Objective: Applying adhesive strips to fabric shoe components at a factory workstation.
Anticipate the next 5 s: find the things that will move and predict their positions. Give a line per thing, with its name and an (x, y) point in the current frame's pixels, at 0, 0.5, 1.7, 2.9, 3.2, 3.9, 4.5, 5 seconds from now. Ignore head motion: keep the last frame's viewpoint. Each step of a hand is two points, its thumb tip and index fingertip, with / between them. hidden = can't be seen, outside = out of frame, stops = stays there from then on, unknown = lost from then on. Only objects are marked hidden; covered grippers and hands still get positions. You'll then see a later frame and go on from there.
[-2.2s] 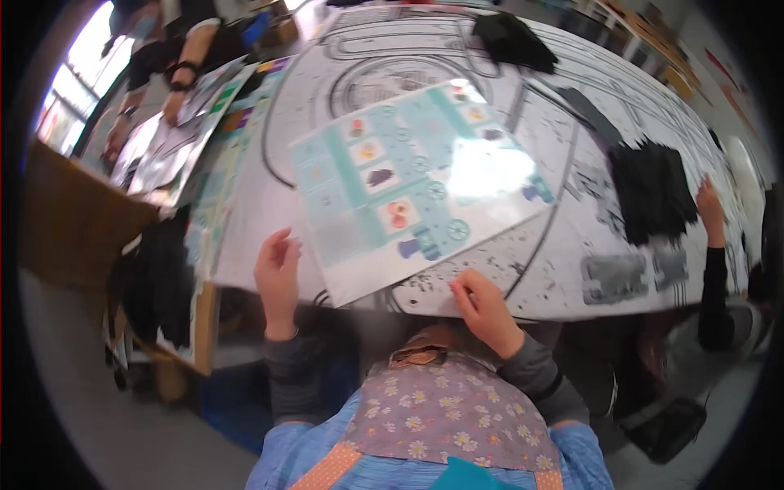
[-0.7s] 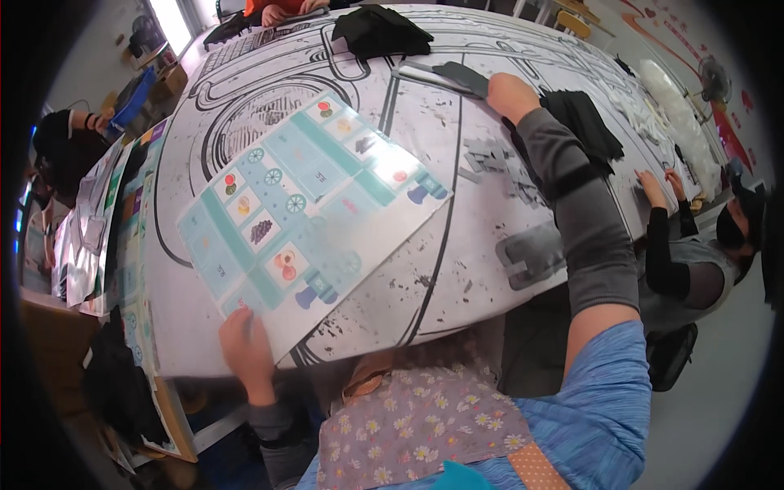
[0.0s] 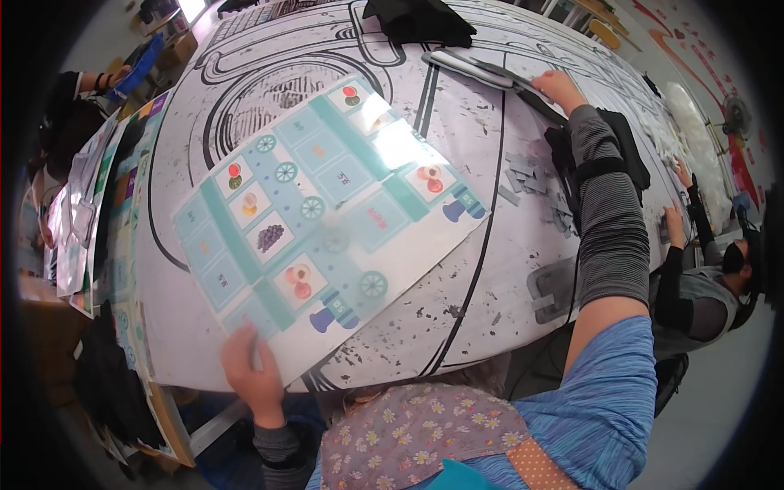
laminated fruit train poster: (325, 220) (323, 215) (326, 221) (336, 186) (337, 185) (306, 225) (306, 229) (303, 238)
bunch of gray fabric pads: (480, 69) (464, 60) (322, 39) (320, 60) stops
left hand: (256, 347)/(251, 335) (259, 345)/(252, 333) (276, 340)/(265, 330) (271, 338)/(262, 326) (173, 353)/(179, 337) (205, 342)/(202, 337) stops
right hand: (531, 83)/(535, 89) (507, 26)/(500, 34) (394, 26)/(393, 30) (440, 129)/(457, 140) (443, 137)/(439, 155) (424, 203)/(430, 203) stops

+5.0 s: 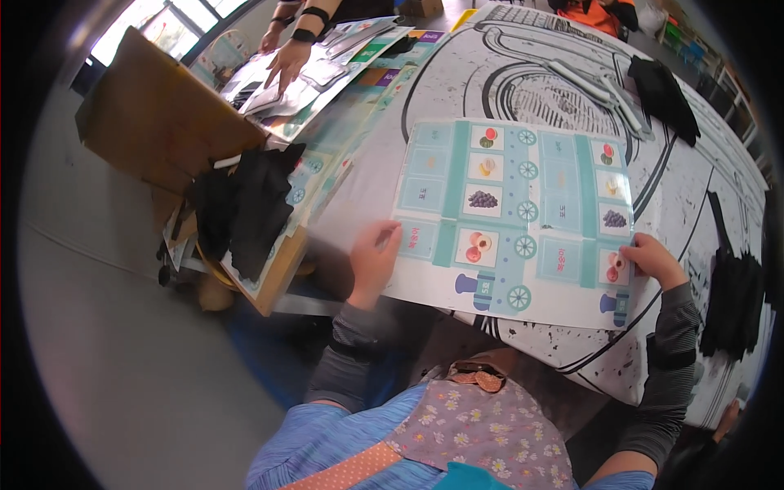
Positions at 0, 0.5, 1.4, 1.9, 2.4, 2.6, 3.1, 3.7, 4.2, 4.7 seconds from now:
laminated fruit train poster: (514, 218) (516, 220) (515, 221) (512, 218) (519, 232) (529, 233) (498, 96) hidden hidden hidden
laminated fruit train poster: (312, 71) (312, 71) (312, 71) (312, 71) (311, 66) (315, 62) (281, 30) outside (464, 54) (527, 201)
long gray fabric pad: hidden hidden (361, 37) (361, 37) (358, 38) (363, 38) (366, 3) outside (565, 66) (590, 246)
long gray fabric pad: hidden (323, 75) (323, 75) (323, 75) (323, 73) (325, 71) (322, 42) outside (448, 102) (484, 235)
short gray fabric pad: hidden hidden (272, 100) (272, 100) (271, 97) (274, 98) (241, 60) (232, 29) (366, 79) (443, 178)
long gray fabric pad: hidden hidden hidden (288, 62) (290, 63) (288, 53) (282, 23) outside (432, 19) (517, 134)
short gray fabric pad: hidden hidden hidden (321, 35) (322, 36) (326, 38) (325, 3) outside (512, 9) (590, 156)
left hand: (395, 231)/(394, 226) (389, 235)/(389, 229) (389, 234)/(390, 227) (284, 139)/(292, 138) (301, 104)/(300, 103) (290, 104)/(294, 94) (249, 85)/(248, 74) (243, 69)/(243, 51) (354, 160)/(352, 130) (397, 247)/(401, 221)
right hand: (623, 249)/(626, 252) (621, 252)/(624, 257) (622, 253)/(624, 257) (623, 248)/(625, 254) (631, 290)/(625, 273) (649, 285)/(643, 256) (625, 177)/(613, 153) (370, 110)/(374, 119) (531, 354)/(524, 323) (585, 408)/(588, 386)

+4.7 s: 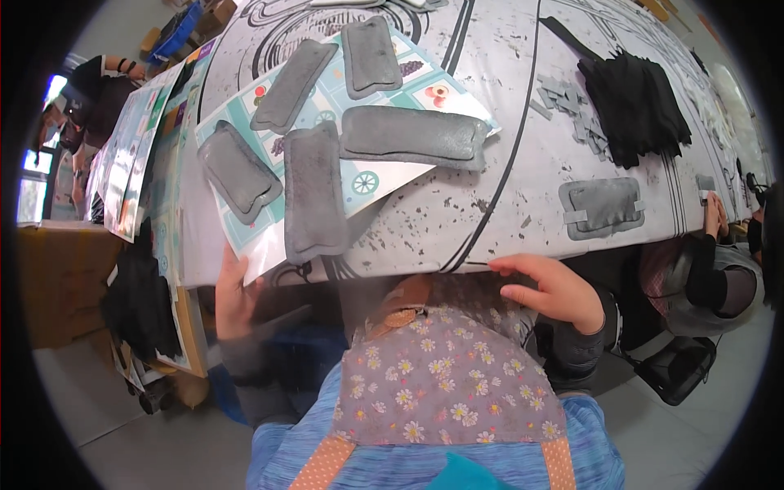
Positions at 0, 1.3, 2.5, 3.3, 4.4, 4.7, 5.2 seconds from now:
short gray fabric pad: (370, 56) (378, 71) stops
gray fabric pad with two tabs: (601, 207) (618, 202) (659, 188) stops
small gray adhesive strip: hidden hidden hidden hidden (425, 259) (416, 267) (391, 282)
left hand: (241, 252)/(237, 227) (327, 261)/(327, 256) (323, 270)/(319, 274) (227, 271)/(211, 268) (421, 259)/(419, 222) (343, 284)/(339, 276) (267, 314)/(258, 315)
right hand: (505, 292)/(496, 268) (583, 220)/(591, 210) (466, 208)/(471, 203) (582, 138)/(595, 132) (437, 267)/(427, 263) (430, 280)/(426, 279) (405, 292)/(399, 286)

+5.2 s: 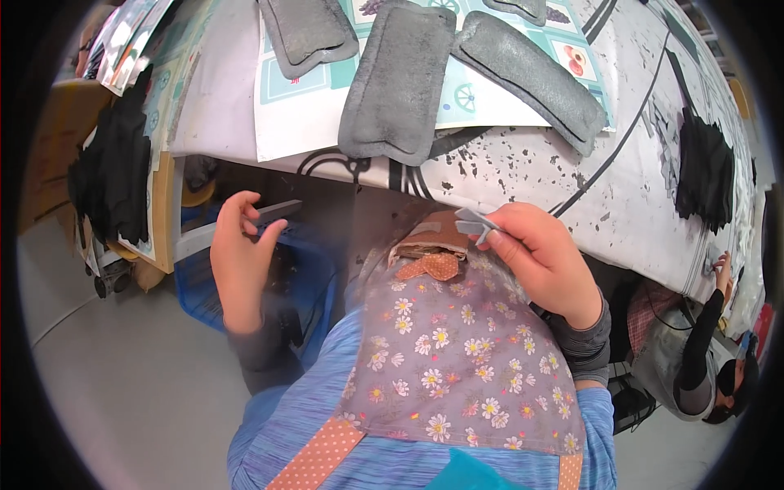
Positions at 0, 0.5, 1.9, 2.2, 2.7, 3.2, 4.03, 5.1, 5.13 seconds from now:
long gray fabric pad: (533, 78) (533, 78) (533, 78) (533, 78) (533, 78) (533, 78) (590, 190) (600, 206) (600, 206)
small gray adhesive strip: (475, 222) (450, 237) (591, 135) (590, 132) (582, 134) (585, 133) (630, 233) (643, 242) (643, 242)
small gray adhesive strip: hidden hidden (617, 163) (617, 163) (617, 163) (584, 178) (518, 208) (588, 199) (588, 199)
left hand: (276, 211)/(264, 210) (443, 246)/(447, 230) (578, 161)/(571, 157) (578, 160)/(573, 155) (570, 158)/(571, 148) (570, 164)/(576, 153) (492, 196)/(491, 189) (551, 217)/(562, 207) (551, 220)/(562, 208)
right hand: (490, 241)/(481, 230) (469, 247)/(459, 232) (594, 141)/(587, 152) (594, 139)/(585, 150) (587, 143)/(584, 157) (582, 139)/(585, 155) (636, 237)/(645, 216) (587, 228)/(591, 210) (586, 227)/(590, 210)

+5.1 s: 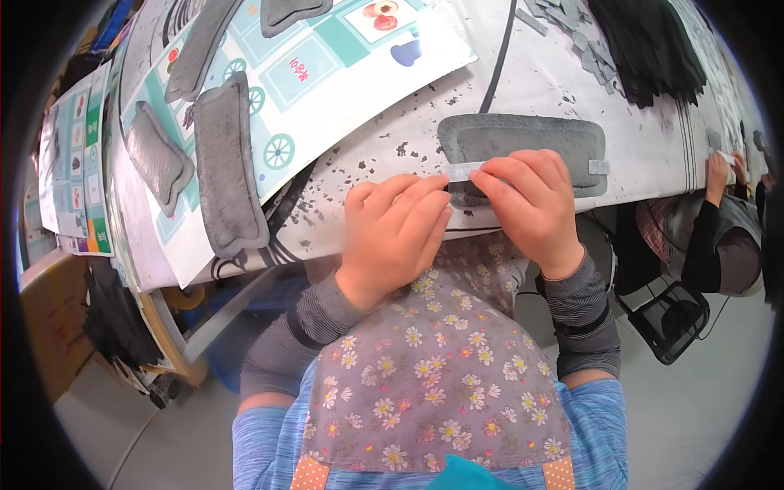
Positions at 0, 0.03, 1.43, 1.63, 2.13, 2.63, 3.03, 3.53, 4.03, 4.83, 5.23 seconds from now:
long gray fabric pad: (523, 149) (523, 149) (523, 149) (523, 149) (523, 149) (516, 148) (505, 148) (651, 130) stops
small gray adhesive strip: (598, 167) (598, 167) (598, 167) (598, 167) (598, 167) (589, 160) (586, 162) (693, 151) hidden hidden hidden
small gray adhesive strip: (463, 171) (463, 171) (467, 170) (467, 168) (472, 167) (474, 167) (471, 171) (623, 129) (637, 138) stops
left hand: (438, 210)/(440, 195) (440, 212)/(441, 197) (453, 213)/(450, 184) (446, 205)/(457, 175) (472, 202)/(484, 169) (467, 204)/(469, 166) (452, 206)/(457, 183) (431, 226)/(408, 256) (424, 258)/(420, 264) (216, 263)/(219, 258) (217, 256)/(219, 251)
right hand: (494, 197)/(484, 176) (493, 197)/(484, 176) (494, 193)/(478, 171) (505, 191)/(488, 168) (631, 176)/(631, 161) (602, 162)/(602, 165) (600, 164)/(602, 169) (700, 150)/(704, 151) (503, 130)/(504, 121) (296, 241)/(285, 237) (304, 233)/(296, 230)

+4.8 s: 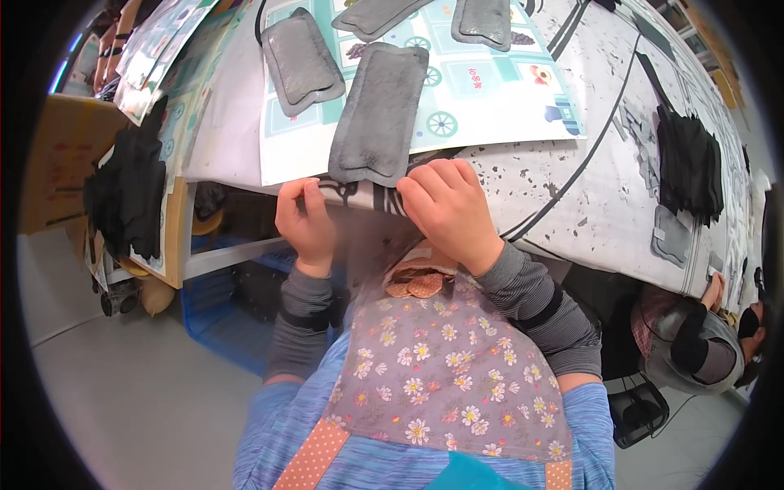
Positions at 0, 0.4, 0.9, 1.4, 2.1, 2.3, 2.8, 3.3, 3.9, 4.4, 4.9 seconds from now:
long gray fabric pad: (380, 113) (386, 115) (436, 145) (440, 158) (560, 199) (538, 208) (512, 198) (536, 195) stops
small gray adhesive strip: hidden hidden hidden hidden hidden hidden (659, 185) (548, 256) (580, 205) (570, 204) (567, 204)
left hand: (306, 184)/(309, 182) (311, 178)/(313, 176) (402, 237)/(413, 238) (377, 230)/(381, 225) (486, 140)/(536, 132) (470, 159)/(490, 157) (435, 145)/(471, 148) (524, 268)/(536, 240) (541, 267)/(545, 254) (552, 253)/(551, 243) (549, 241)/(554, 233)
right hand: (412, 200)/(408, 190) (422, 196)/(422, 189) (480, 228)/(482, 223) (462, 258)/(463, 248) (642, 210)/(645, 209) (648, 181)/(651, 181) (668, 190)/(667, 189) (561, 266)/(557, 263) (597, 208)/(591, 211) (580, 202)/(576, 207) (579, 203)/(580, 215)

